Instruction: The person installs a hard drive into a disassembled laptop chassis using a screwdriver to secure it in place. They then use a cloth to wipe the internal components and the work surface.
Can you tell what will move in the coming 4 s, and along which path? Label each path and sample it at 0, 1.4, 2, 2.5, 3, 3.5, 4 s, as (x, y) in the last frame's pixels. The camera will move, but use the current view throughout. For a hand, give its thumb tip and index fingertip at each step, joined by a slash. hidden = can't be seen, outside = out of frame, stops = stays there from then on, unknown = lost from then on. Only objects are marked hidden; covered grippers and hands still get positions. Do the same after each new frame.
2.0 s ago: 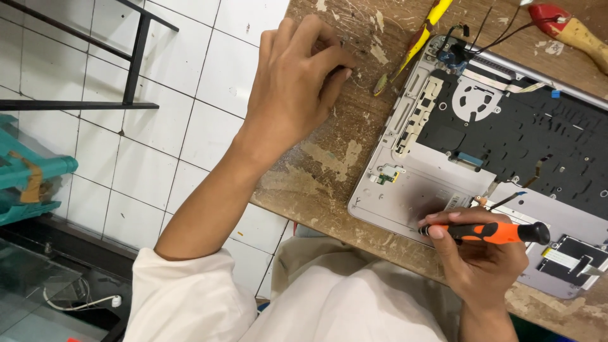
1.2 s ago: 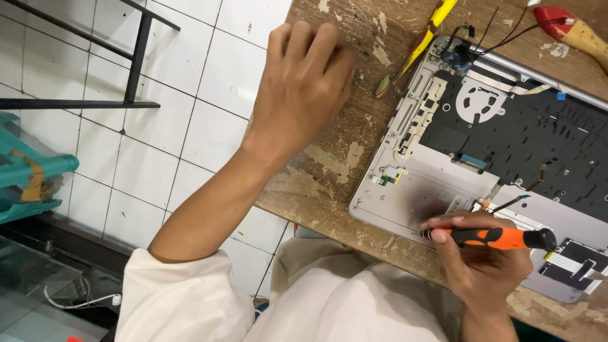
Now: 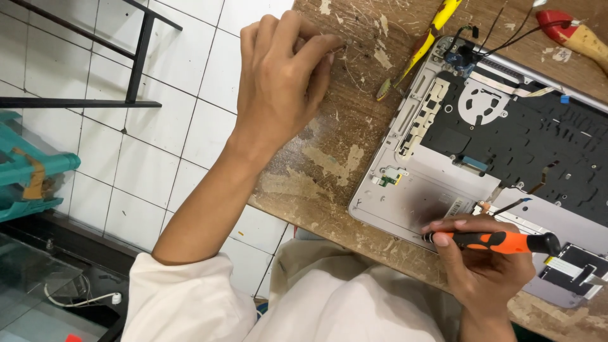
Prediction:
orange and black screwdriver: (494, 241) (493, 240) (510, 248) outside outside outside outside
tiny screw: hidden hidden hidden (527, 282) (566, 296) (570, 292) (577, 293)
left hand: (328, 46)/(336, 39) (344, 52)/(335, 50) (437, 182)/(438, 178) (525, 273)/(533, 268) (560, 294)/(573, 298) (561, 293)/(568, 285) (572, 295)/(571, 284)
right hand: (438, 232)/(457, 227) (442, 233)/(456, 228) (460, 243)/(474, 237) (557, 268)/(572, 259) outside outside outside

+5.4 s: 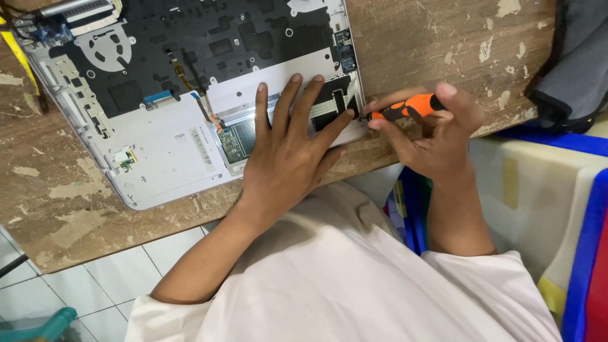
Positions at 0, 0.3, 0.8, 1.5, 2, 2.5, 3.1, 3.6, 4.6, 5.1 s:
orange and black screwdriver: (404, 109) (398, 117) (399, 127) (392, 126) (386, 124) (382, 133) (390, 121) (394, 122) (390, 115) (389, 123)
left hand: (344, 146)/(348, 112) (342, 147)/(349, 112) (343, 146)/(351, 110) (341, 147)/(349, 112) (340, 147)/(349, 112) (343, 148)/(351, 112) (343, 147)/(350, 115) (385, 137)/(382, 100) (429, 132)/(427, 109) (421, 126)/(426, 102)
right hand: (371, 122)/(436, 94) (369, 130)/(426, 108) (385, 134)/(421, 130) (370, 136)/(416, 126) (390, 132)/(413, 111) (382, 135)/(388, 131) (360, 129)/(411, 106) (381, 136)/(416, 102) (384, 117)/(413, 102) (374, 129)/(414, 118)

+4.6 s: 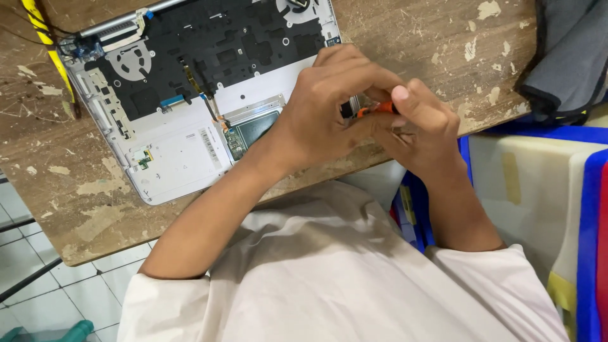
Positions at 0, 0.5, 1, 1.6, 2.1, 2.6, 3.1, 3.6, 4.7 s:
orange and black screwdriver: (378, 108) (376, 113) (367, 115) (379, 110) (374, 110) (381, 102) (374, 101) (376, 106) (434, 77)
left hand: (407, 114)/(402, 93) (403, 112)/(401, 87) (406, 127)/(412, 85) (340, 114)/(348, 96) (333, 120)/(331, 113) (335, 119)/(329, 95) (337, 119)/(333, 89) (340, 120)/(332, 91) (340, 116)/(331, 95)
right hand: (375, 112)/(396, 92) (365, 122)/(396, 106) (374, 116)/(368, 96) (356, 119)/(387, 98) (352, 119)/(380, 91) (377, 119)/(406, 81) (375, 117)/(394, 82) (359, 125)/(399, 89) (402, 79)/(496, 42)

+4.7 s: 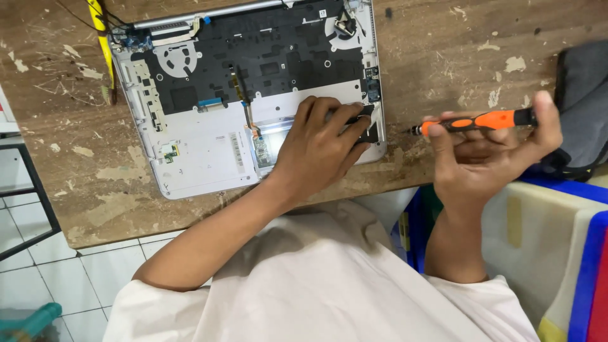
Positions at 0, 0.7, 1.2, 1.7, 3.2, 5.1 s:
orange and black screwdriver: (472, 123) (447, 117) (447, 116) (453, 114) (407, 95) (407, 95)
gray cloth: (578, 114) (578, 114) (578, 114) (578, 114) (578, 114) (458, 143)
thin flex cable with blue tip: (248, 115) (248, 115) (248, 115) (248, 115) (235, 134) (243, 126)
left hand: (369, 141)/(364, 120) (368, 142)/(366, 113) (366, 146)/(367, 116) (352, 144)/(377, 133) (234, 143)/(190, 105) (248, 137)/(242, 131)
right hand: (436, 117)/(536, 102) (421, 114)/(497, 95) (426, 113)/(504, 92) (432, 110)/(519, 91) (307, 109)/(308, 97) (443, 120)/(447, 92)

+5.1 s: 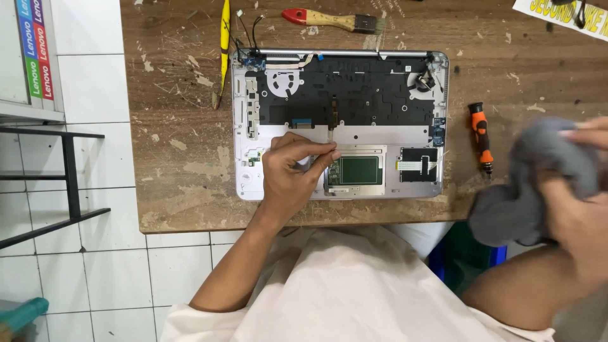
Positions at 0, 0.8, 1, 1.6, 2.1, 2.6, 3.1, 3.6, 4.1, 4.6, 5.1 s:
gray cloth: (534, 181) (363, 184) (362, 185) (374, 179) (379, 179) (341, 189) (342, 192) (397, 169) (392, 175) (392, 176) (347, 193)
thin flex cable with blue tip: (332, 143) hidden hidden (330, 150) (327, 156) (329, 154) (331, 152) (332, 149) (335, 140) (336, 146) hidden
left hand: (335, 153)/(333, 147) (329, 152)/(327, 149) (325, 155)/(314, 153) (333, 155)/(322, 147) (317, 165)/(323, 165) (314, 192)/(316, 197) (316, 195)/(318, 198) (311, 190)/(311, 188) (332, 147)/(331, 128) (338, 146)/(336, 143) (322, 198)/(323, 195)
right hand: (514, 161)/(527, 138) (355, 148)/(340, 131) (341, 157)/(329, 140) (371, 135)/(362, 119) (361, 146)/(359, 124) (328, 188)/(322, 176) (331, 187)/(329, 177) (379, 149)/(380, 140) (377, 155)/(376, 146) (378, 158)/(376, 148) (336, 189)/(331, 177)

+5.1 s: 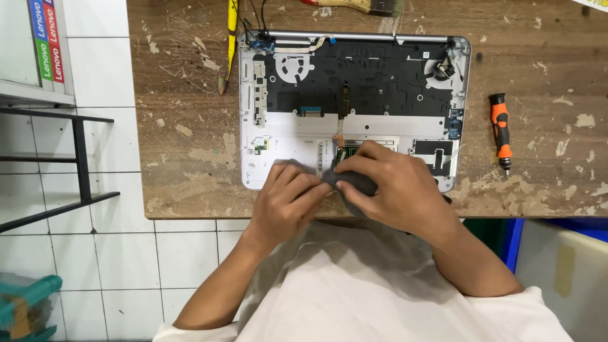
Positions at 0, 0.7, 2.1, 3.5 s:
gray cloth: (354, 185) (354, 179) (387, 150) (384, 142)
thin flex cable with blue tip: hidden hidden (333, 145) (340, 122)
left hand: (328, 190)/(329, 187) (327, 190)/(328, 187) (327, 150)/(329, 149) (336, 109)/(336, 107)
right hand: (343, 181)/(338, 168) (344, 179)/(341, 168) (370, 138)/(371, 128) (372, 146)/(370, 132)

